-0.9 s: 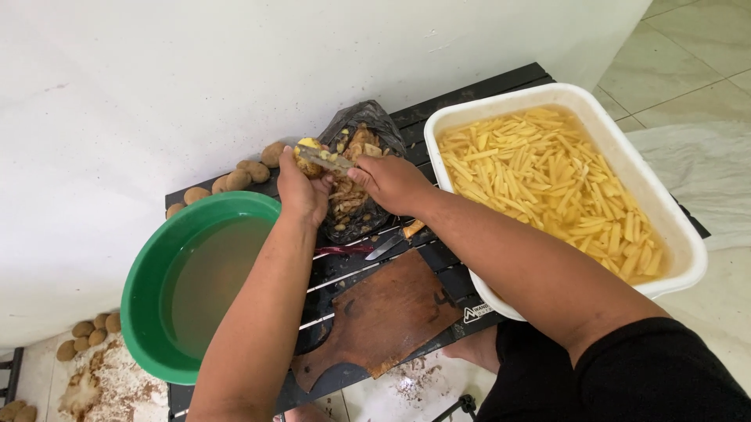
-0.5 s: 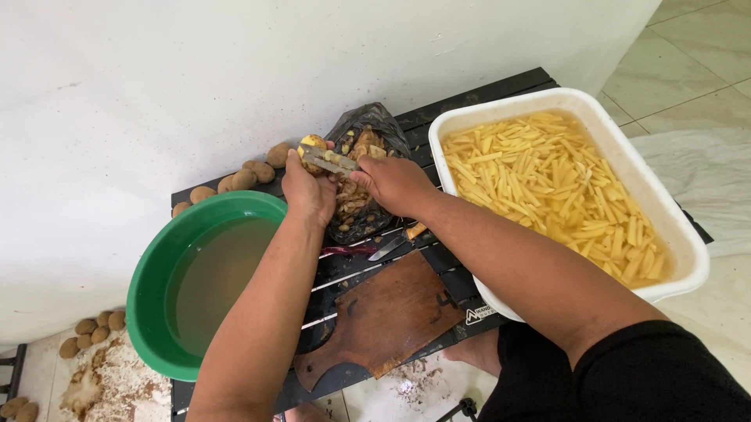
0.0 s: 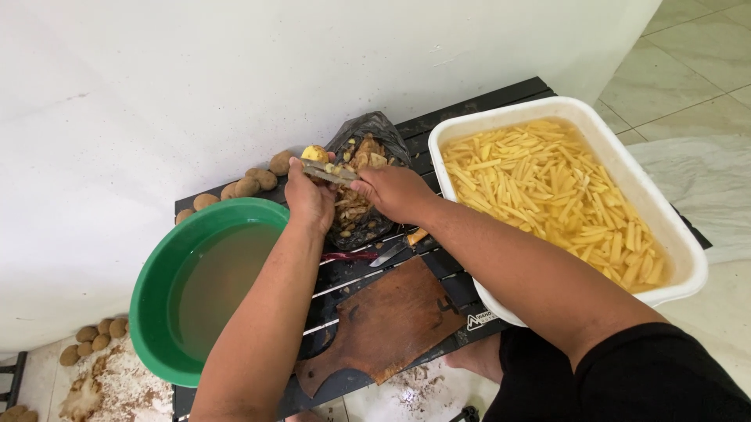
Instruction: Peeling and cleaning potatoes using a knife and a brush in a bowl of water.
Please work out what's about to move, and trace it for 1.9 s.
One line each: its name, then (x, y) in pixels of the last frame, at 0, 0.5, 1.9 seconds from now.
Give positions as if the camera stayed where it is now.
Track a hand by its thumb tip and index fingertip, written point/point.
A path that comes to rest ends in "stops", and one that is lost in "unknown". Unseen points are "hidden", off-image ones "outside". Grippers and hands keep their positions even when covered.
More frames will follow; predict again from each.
partly peeled potato: (315, 158) (334, 164) (323, 168)
metal peeler: (331, 172) (348, 144) (339, 157)
left hand: (297, 159)/(316, 153) (317, 159)/(332, 154) (307, 160)/(317, 160)
right hand: (353, 176)/(368, 192) (366, 157)/(378, 178) (356, 166)/(370, 181)

